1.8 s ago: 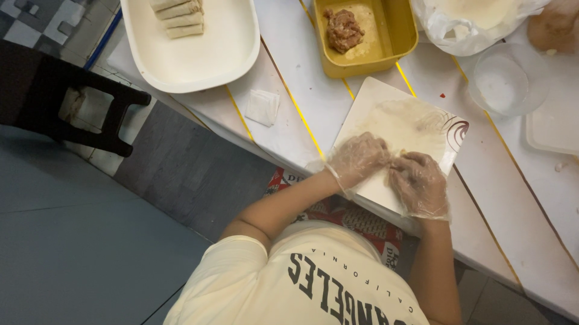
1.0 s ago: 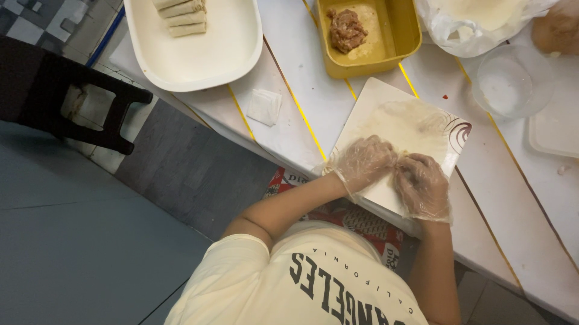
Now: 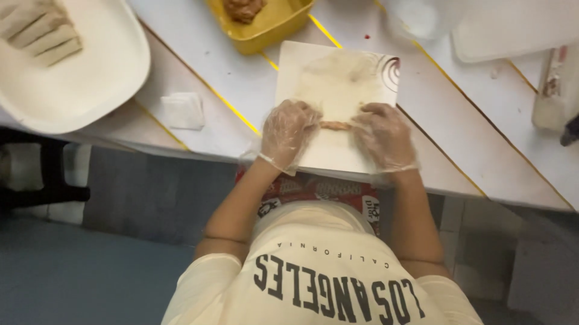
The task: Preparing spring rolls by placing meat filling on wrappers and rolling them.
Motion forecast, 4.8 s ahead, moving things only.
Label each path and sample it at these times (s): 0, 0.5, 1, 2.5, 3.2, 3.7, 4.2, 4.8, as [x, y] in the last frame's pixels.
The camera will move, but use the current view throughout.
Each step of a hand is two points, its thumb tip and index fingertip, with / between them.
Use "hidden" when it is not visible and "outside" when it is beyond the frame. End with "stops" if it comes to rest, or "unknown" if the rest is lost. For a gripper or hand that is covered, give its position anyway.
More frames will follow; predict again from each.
thin spring roll wrapper: [337, 99] [337, 99] [337, 99] [335, 100] [345, 100] [345, 99] [354, 98] [346, 104]
left hand: [318, 126]/[313, 117] [329, 130]/[327, 128] [277, 105]/[275, 96] [297, 133]/[293, 118] [327, 130]/[322, 136] [326, 138]/[330, 136] [318, 132]/[328, 111] [318, 134]/[326, 122]
right hand: [355, 129]/[355, 120] [341, 129]/[342, 125] [366, 103]/[360, 97] [312, 93]/[316, 100] [346, 101]/[340, 101] [353, 92]/[350, 93] [414, 38]/[413, 20] [340, 98]/[317, 83]

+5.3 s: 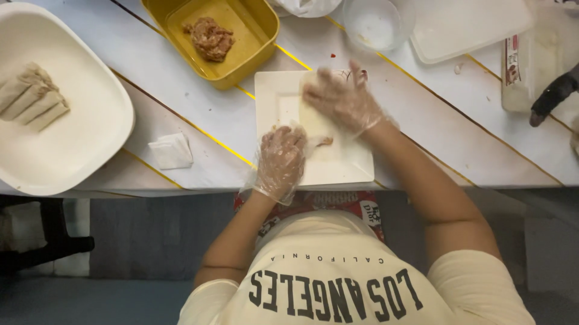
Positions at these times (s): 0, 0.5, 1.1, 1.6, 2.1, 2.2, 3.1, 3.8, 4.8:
thin spring roll wrapper: [322, 120] [325, 113] [323, 116] [327, 111] [326, 114] [325, 111] [337, 125] [329, 127] [315, 116]
left hand: [302, 157]/[306, 142] [301, 155]/[305, 137] [299, 154]/[305, 135] [300, 155]/[304, 141] [302, 154]/[304, 144] [300, 152]/[300, 143] [347, 101]/[350, 107] [346, 101]/[347, 103] [311, 107]/[314, 87]
right hand: [326, 126]/[310, 90] [379, 74]/[369, 31] [351, 79]/[322, 67] [392, 52]/[370, 47] [360, 132]/[332, 120] [372, 122]/[349, 110] [378, 137]/[373, 122] [351, 141]/[363, 114] [318, 153]/[324, 137]

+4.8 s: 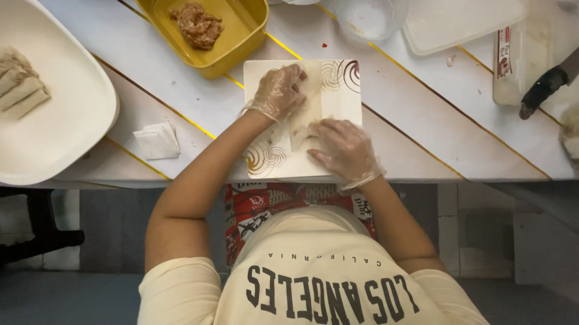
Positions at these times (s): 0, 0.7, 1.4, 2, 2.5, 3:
left hand: [301, 99]/[305, 78] [283, 93]/[289, 68] [305, 101]/[297, 108] [301, 118]/[301, 115] [290, 127]/[292, 131] [295, 131]/[298, 129]
right hand: [308, 146]/[313, 129] [336, 126]/[330, 116] [314, 129]/[306, 121] [324, 120]/[311, 110] [368, 71]/[362, 24] [322, 114]/[302, 100]

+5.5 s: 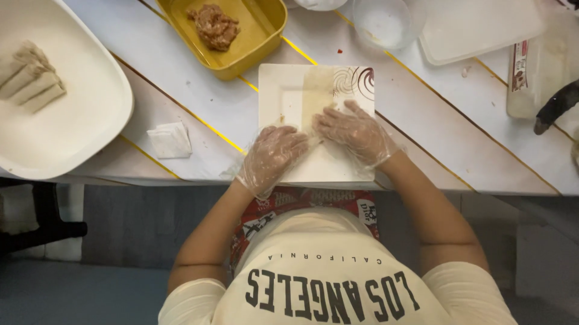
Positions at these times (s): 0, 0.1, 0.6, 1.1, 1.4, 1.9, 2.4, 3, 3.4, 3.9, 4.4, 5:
left hand: [303, 150]/[308, 147] [306, 153]/[309, 150] [304, 142]/[302, 142] [308, 143]/[305, 138] [311, 142]/[307, 142] [316, 139]/[311, 140] [315, 133]/[312, 136] [310, 126]/[306, 126] [300, 141]/[301, 142] [311, 140]/[305, 144] [315, 136]/[305, 139] [314, 133]/[305, 137]
right hand: [327, 134]/[314, 127] [329, 140]/[315, 131] [332, 147]/[322, 138] [330, 144]/[328, 141] [329, 146]/[330, 138] [331, 137]/[332, 133] [327, 131]/[330, 123] [324, 142]/[321, 140] [322, 140]/[320, 139] [322, 140]/[320, 140] [320, 138]/[322, 137] [322, 132]/[326, 128]

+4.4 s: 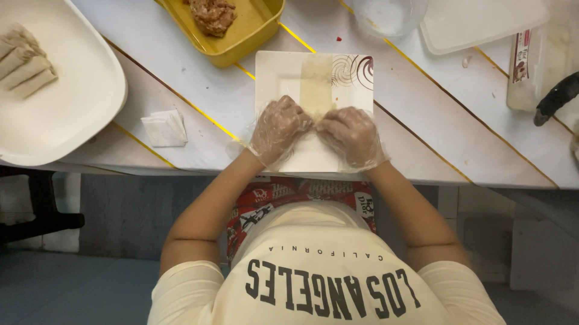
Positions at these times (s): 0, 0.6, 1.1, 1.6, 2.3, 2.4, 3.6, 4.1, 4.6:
thin spring roll wrapper: [316, 94] [316, 92] [316, 89] [316, 85] [316, 85] [316, 84] [315, 78] [316, 73] [320, 100]
left hand: [313, 125]/[303, 128] [312, 122]/[303, 125] [314, 115]/[304, 119] [313, 105]/[306, 111] [311, 106]/[304, 108] [310, 106]/[304, 108] [313, 98]/[304, 102] [313, 91]/[306, 92] [314, 108]/[306, 112]
right hand: [318, 127]/[320, 125] [320, 121]/[324, 116] [318, 117]/[319, 113] [320, 109]/[321, 107] [320, 107]/[321, 104] [320, 107]/[321, 105] [317, 95]/[319, 94] [315, 85]/[321, 85] [322, 108]/[325, 108]

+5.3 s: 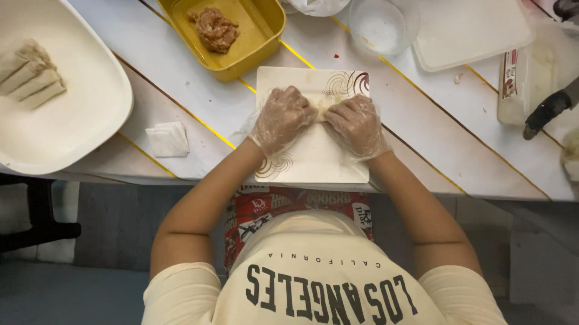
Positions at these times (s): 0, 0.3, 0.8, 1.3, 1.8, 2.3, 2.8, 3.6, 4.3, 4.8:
thin spring roll wrapper: [321, 109] [322, 108] [320, 104] [317, 98] [318, 111] [319, 112] [319, 117] [298, 111] [44, 83] [57, 105]
left hand: [314, 118]/[304, 120] [313, 113]/[304, 119] [313, 107]/[305, 114] [312, 104]/[304, 109] [310, 120]/[304, 116] [318, 114]/[315, 107] [316, 124]/[316, 111] [303, 123]/[300, 110] [48, 89]/[37, 77] [6, 98]/[13, 99]
right hand: [321, 115]/[323, 117] [326, 116]/[327, 113] [323, 109]/[322, 112] [324, 105]/[322, 101] [325, 108]/[323, 108] [330, 116]/[323, 105] [323, 127]/[324, 108] [314, 124]/[315, 112] [349, 84]/[356, 59] [349, 94]/[345, 66]

